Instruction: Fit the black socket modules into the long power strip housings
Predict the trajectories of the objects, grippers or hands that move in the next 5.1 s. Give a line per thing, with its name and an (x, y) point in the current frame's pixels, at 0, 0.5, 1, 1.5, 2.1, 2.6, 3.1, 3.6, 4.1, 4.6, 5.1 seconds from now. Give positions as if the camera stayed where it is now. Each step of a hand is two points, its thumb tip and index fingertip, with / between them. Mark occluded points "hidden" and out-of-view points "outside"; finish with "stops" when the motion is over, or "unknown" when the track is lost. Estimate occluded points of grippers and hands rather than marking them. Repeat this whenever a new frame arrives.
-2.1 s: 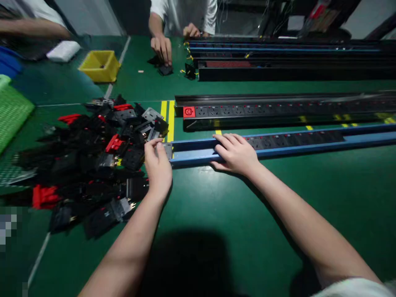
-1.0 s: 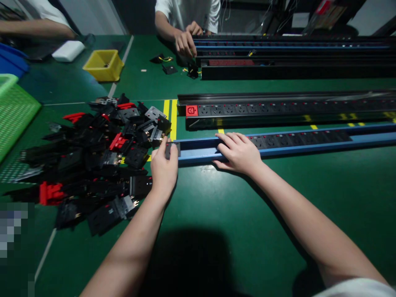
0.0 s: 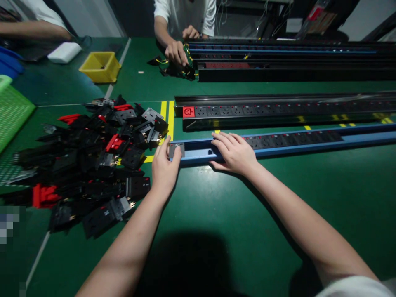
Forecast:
black socket module: (177, 150) (184, 149) (189, 149) (209, 146) (212, 146) (212, 145) (211, 145) (212, 145) stops
black socket module: (139, 187) (139, 187) (139, 187) (139, 187) (139, 187) (139, 187) (139, 187) (139, 187) (148, 181) (139, 182) (141, 171)
left hand: (179, 149)/(171, 139) (185, 150)/(175, 157) (184, 149)/(180, 156) (184, 149)/(183, 155) (183, 150)/(184, 156) (183, 149)/(184, 155) (182, 150)/(184, 154) (180, 153)/(178, 153) (151, 191)/(159, 178) (146, 188)/(145, 170) (150, 169)/(151, 165)
right hand: (212, 161)/(211, 143) (212, 162)/(210, 133) (197, 183)/(189, 153) (209, 168)/(200, 148) (210, 168)/(203, 148) (206, 156)/(204, 150) (207, 151)/(209, 135) (207, 149)/(214, 143) (210, 148)/(214, 143) stops

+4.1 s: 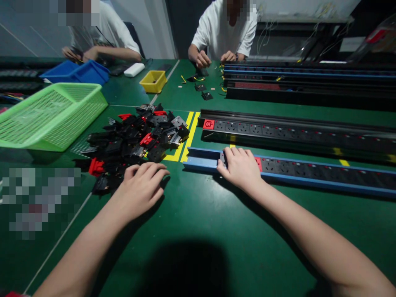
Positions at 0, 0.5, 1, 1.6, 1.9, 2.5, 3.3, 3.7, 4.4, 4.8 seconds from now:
black socket module: (162, 176) (155, 175) (160, 166) (167, 161) (172, 158) (179, 153) (179, 154) (181, 154) (183, 154) (186, 154)
left hand: (162, 185)/(171, 176) (159, 182)/(162, 166) (166, 166)/(167, 163) (179, 155)/(178, 151) (179, 155)/(176, 140) (182, 152)/(176, 143) (179, 147)/(180, 142) (177, 145)/(182, 146) (177, 147)/(183, 146) (178, 147)/(187, 145)

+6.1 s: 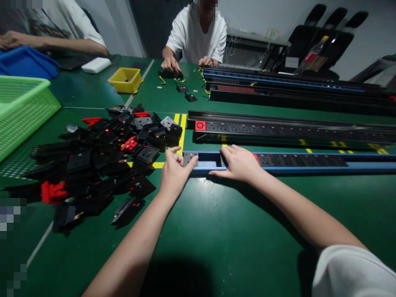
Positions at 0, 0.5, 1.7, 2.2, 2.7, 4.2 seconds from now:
black socket module: (191, 159) (211, 159) (211, 158) (213, 158) hidden hidden
row of black sockets with a red module: (292, 159) (292, 159) (292, 159) (294, 159) (303, 159) (303, 159)
left hand: (196, 157)/(181, 148) (199, 159)/(196, 161) (189, 155)/(194, 162) (188, 154)/(193, 161) (176, 148)/(173, 138) (180, 154)/(174, 137)
right hand: (209, 173)/(222, 156) (213, 177)/(212, 142) (217, 174)/(203, 163) (216, 174)/(208, 165) (216, 174)/(219, 167) (216, 174)/(220, 167)

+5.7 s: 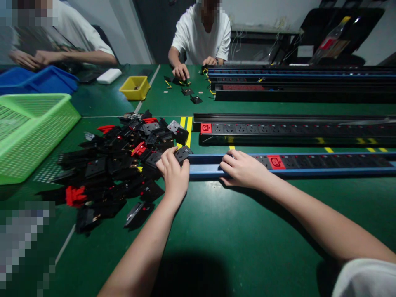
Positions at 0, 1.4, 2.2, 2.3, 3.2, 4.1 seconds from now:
black socket module: (183, 154) (180, 163) (183, 164) (183, 164) (187, 163) (194, 163)
left hand: (185, 160)/(181, 150) (180, 153)/(181, 150) (180, 153)/(183, 154) (179, 153)/(182, 154) (188, 157)/(186, 151) (199, 161)/(190, 151)
right hand: (222, 177)/(225, 169) (221, 177)/(224, 168) (221, 177)/(224, 168) (221, 177)/(224, 168) (222, 177)/(225, 169) (224, 179)/(219, 159)

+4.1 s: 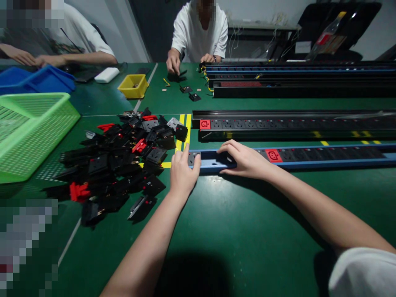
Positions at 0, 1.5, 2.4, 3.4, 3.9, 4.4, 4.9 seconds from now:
black socket module: (194, 158) (218, 157) (226, 153) hidden hidden hidden hidden
row of black sockets with a red module: (317, 154) (317, 154) (325, 153) (332, 154) (315, 153) stops
left hand: (198, 156)/(190, 146) (200, 154)/(196, 147) (186, 148)/(189, 148) (187, 149)/(190, 149) (176, 148)/(170, 144) (171, 145)/(165, 143) (184, 149)/(178, 141)
right hand: (223, 172)/(218, 154) (222, 173)/(210, 147) (221, 173)/(220, 162) (221, 171)/(223, 161) (226, 172)/(221, 164) stops

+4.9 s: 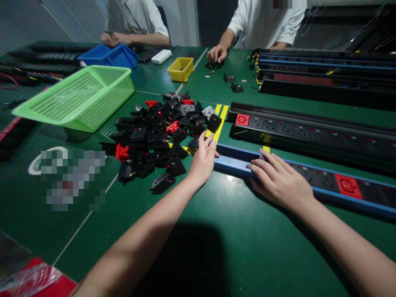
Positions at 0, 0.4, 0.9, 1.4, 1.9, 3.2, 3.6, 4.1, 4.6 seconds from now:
black socket module: (196, 145) (200, 144) (207, 142) (208, 148) (209, 148) (210, 150) (211, 150) (212, 151) (218, 153)
left hand: (213, 141)/(209, 131) (216, 142)/(218, 132) (208, 148)/(207, 129) (210, 147)/(204, 135) (207, 146)/(205, 138) (206, 141)/(210, 141) (207, 141)/(213, 140) (218, 147)/(212, 138) (228, 153)/(220, 139)

